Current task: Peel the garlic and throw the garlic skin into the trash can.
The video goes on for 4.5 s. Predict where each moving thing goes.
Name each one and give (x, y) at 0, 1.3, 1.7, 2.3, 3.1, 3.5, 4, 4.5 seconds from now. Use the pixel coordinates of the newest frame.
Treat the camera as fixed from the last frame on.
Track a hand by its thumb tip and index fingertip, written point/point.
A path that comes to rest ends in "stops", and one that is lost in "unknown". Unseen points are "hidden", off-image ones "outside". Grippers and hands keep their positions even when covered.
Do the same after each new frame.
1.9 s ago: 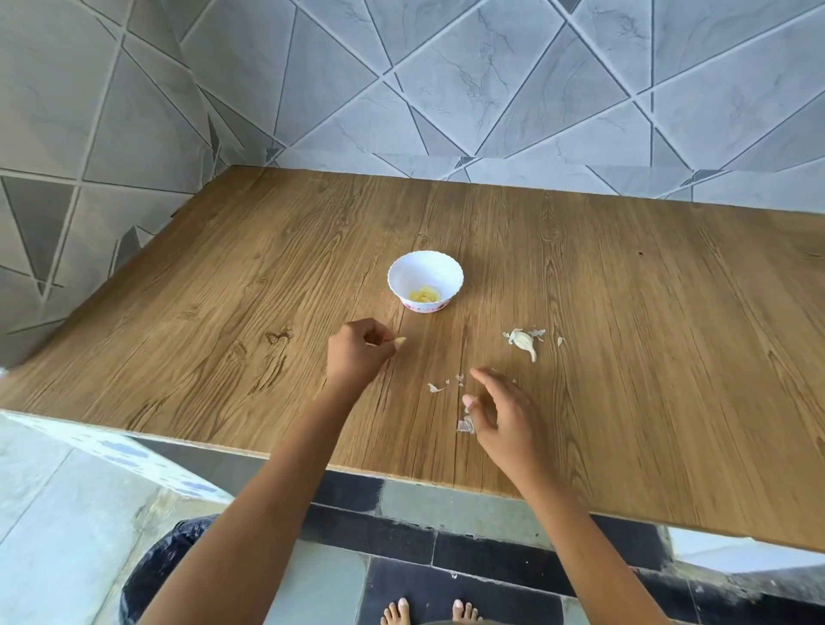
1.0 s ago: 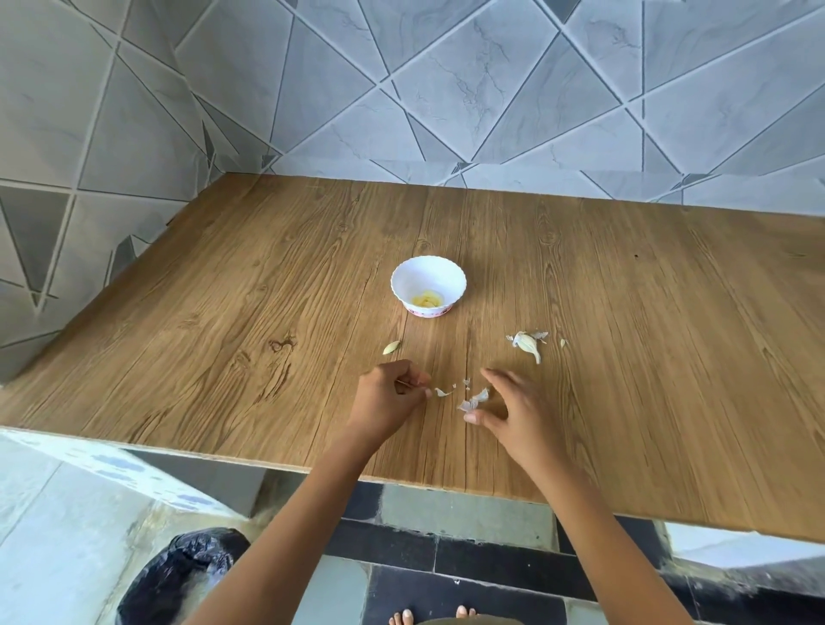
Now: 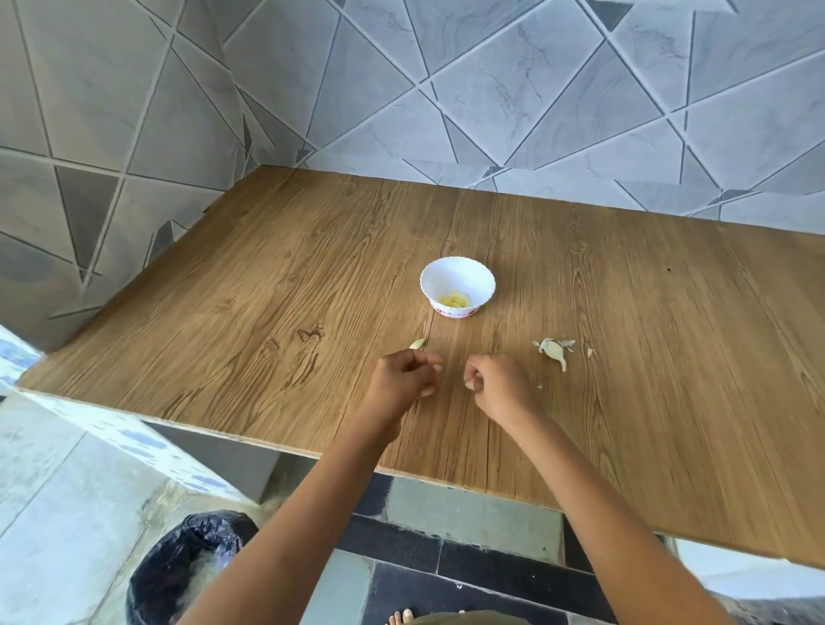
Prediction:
bunch of papery garlic skins: hidden hidden (452, 380) (421, 373) (433, 377) (455, 389) (461, 387) (428, 381)
left hand: (435, 370)/(441, 366) (455, 368)/(464, 364) (451, 360)/(469, 362) (423, 352)/(438, 351) (435, 354)/(450, 355) (455, 367)/(474, 370) (460, 366)/(476, 368) (425, 360)/(445, 361)
right hand: (480, 382)/(467, 385) (452, 379)/(450, 370) (512, 395)/(541, 371) (466, 389)/(474, 364) (499, 420)/(482, 407) (497, 370)/(482, 364) (483, 379)/(464, 363) (470, 460)/(504, 409)

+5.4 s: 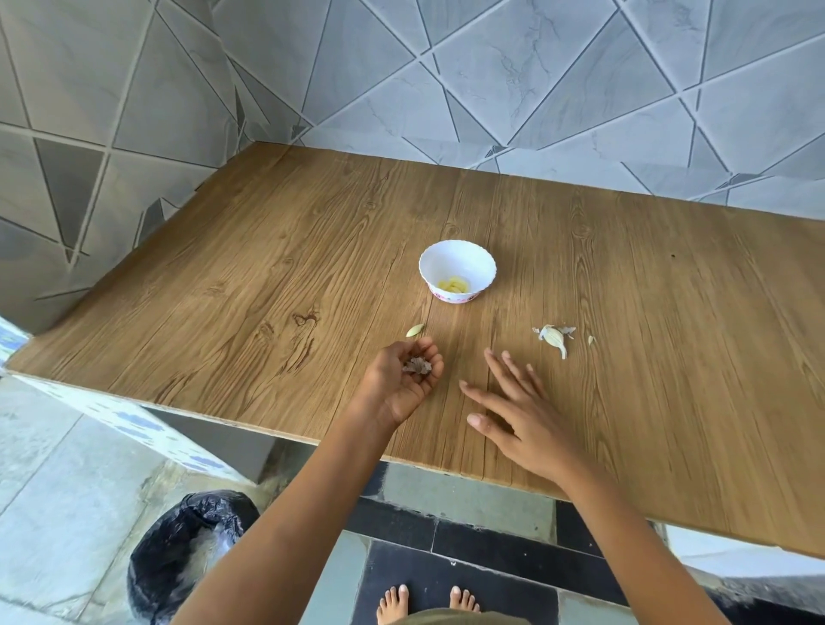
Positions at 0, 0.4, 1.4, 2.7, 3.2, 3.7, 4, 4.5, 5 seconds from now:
bunch of papery garlic skins: (418, 366) (419, 367) (421, 369) (441, 380) (443, 379) (454, 372) (458, 371) (348, 415) (15, 610)
left hand: (417, 343)/(435, 343) (419, 344)/(439, 344) (420, 346)/(440, 347) (439, 358)/(462, 358) (438, 356)/(462, 357) (458, 353)/(474, 354) (453, 348)/(476, 351) (344, 393)/(356, 384) (14, 580)/(14, 571)
right hand: (473, 416)/(459, 376) (486, 407)/(505, 357) (462, 406)/(465, 393) (498, 408)/(497, 385) (488, 375)/(486, 377) (463, 365)/(477, 368) (491, 356)/(480, 341) (410, 394)/(404, 363) (74, 549)/(65, 521)

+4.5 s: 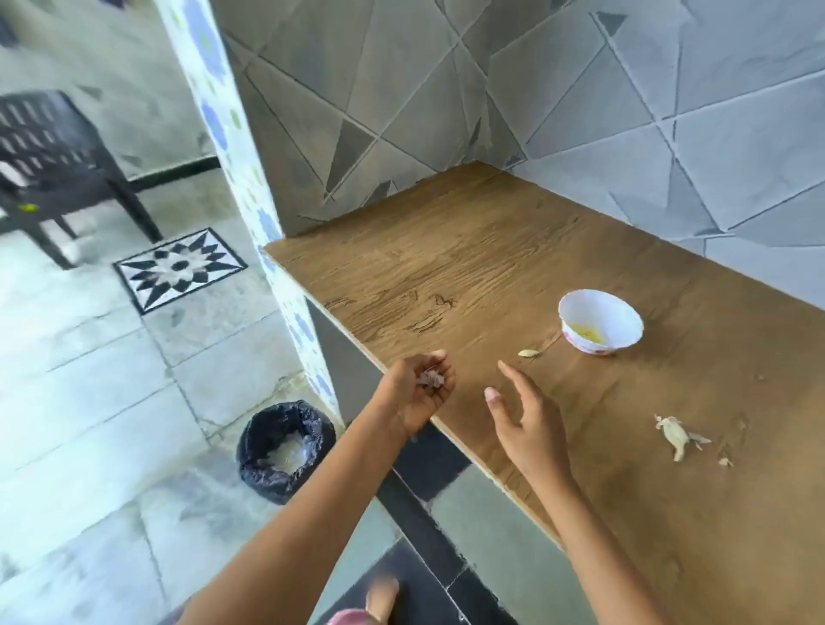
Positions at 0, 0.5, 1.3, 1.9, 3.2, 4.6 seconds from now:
bunch of papery garlic skins: (431, 379) (199, 380) hidden hidden hidden hidden
left hand: (436, 361)/(448, 358) (206, 365)/(209, 359) (253, 428)/(268, 436) (260, 438)/(272, 439) (254, 444)/(270, 439) (201, 367)/(195, 355)
right hand: (487, 389)/(495, 364) (239, 363)/(241, 348) (281, 436)/(282, 427) (256, 437)/(255, 430) (279, 430)/(276, 434) (231, 362)/(245, 339)

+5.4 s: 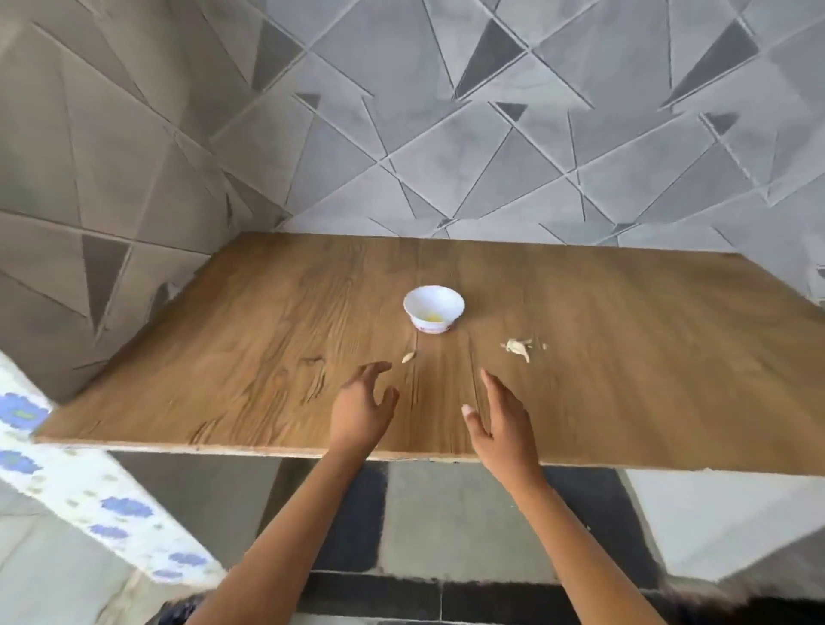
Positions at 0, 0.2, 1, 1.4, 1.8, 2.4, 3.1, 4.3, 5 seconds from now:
left hand: (391, 390)/(388, 369) (406, 355)/(404, 341) (438, 307)/(432, 310) (518, 325)/(526, 324) (520, 335)/(523, 333) (550, 336)/(552, 337) (475, 364)/(485, 360) (471, 372)/(470, 375) (474, 371)/(479, 376)
right hand: (467, 403)/(480, 378) (488, 387)/(495, 378) (492, 384)/(493, 367) (536, 366)/(540, 347) (538, 346)/(541, 333) (569, 349)/(566, 336) (506, 366)/(500, 355) (481, 374)/(478, 370) (480, 368)/(478, 375)

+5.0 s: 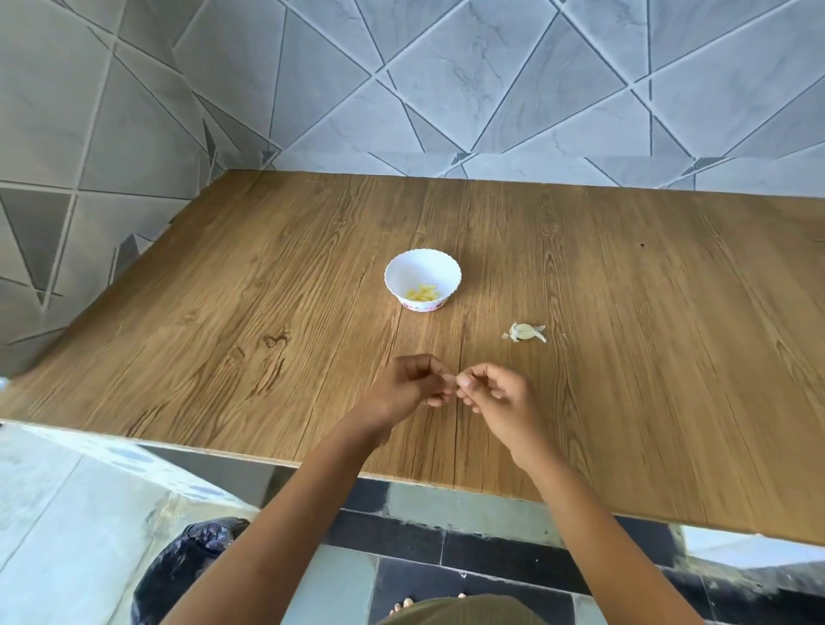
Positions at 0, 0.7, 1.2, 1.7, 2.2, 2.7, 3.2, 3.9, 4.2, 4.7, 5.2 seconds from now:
left hand: (450, 378)/(454, 386) (447, 372)/(455, 376) (450, 379)/(456, 382) (449, 375)/(455, 380) (447, 372)/(456, 383) (439, 370)/(439, 378) (458, 371)/(450, 372) (457, 375)/(452, 360) (448, 375)/(432, 354) (444, 378)/(427, 357) (434, 377)/(414, 358)

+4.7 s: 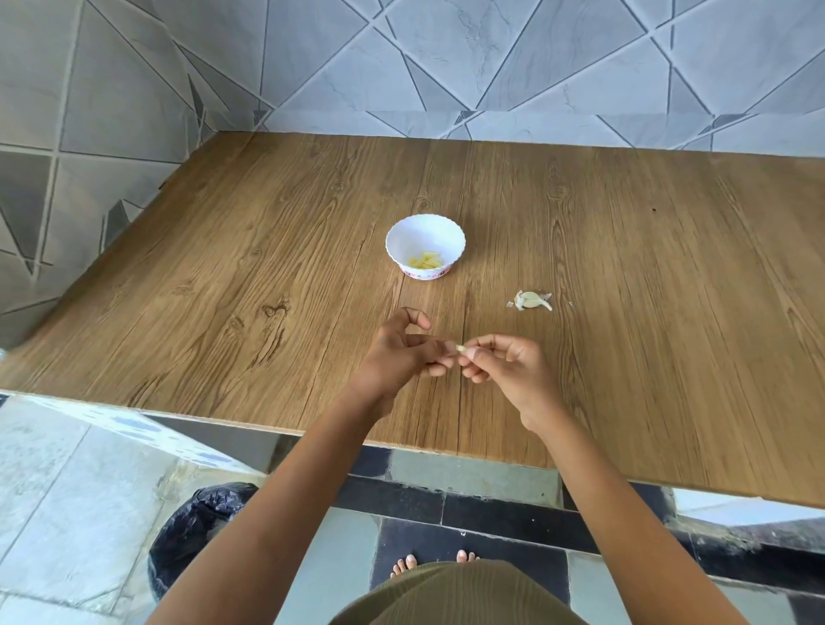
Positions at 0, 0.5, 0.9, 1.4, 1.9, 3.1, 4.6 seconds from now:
small garlic clove: (459, 348) (446, 348) (447, 348) (444, 346) (448, 352) (397, 317) (393, 322)
left hand: (448, 347)/(431, 326) (439, 346)/(418, 326) (439, 343)/(417, 327) (438, 341)/(413, 327) (439, 346)/(419, 329) (395, 321)/(379, 308) (410, 339)/(420, 343)
right hand: (464, 351)/(459, 351) (468, 354)/(457, 349) (451, 353)/(445, 356) (451, 357)/(447, 352) (453, 360)/(449, 361) (456, 371)/(463, 348) (449, 343)/(440, 346)

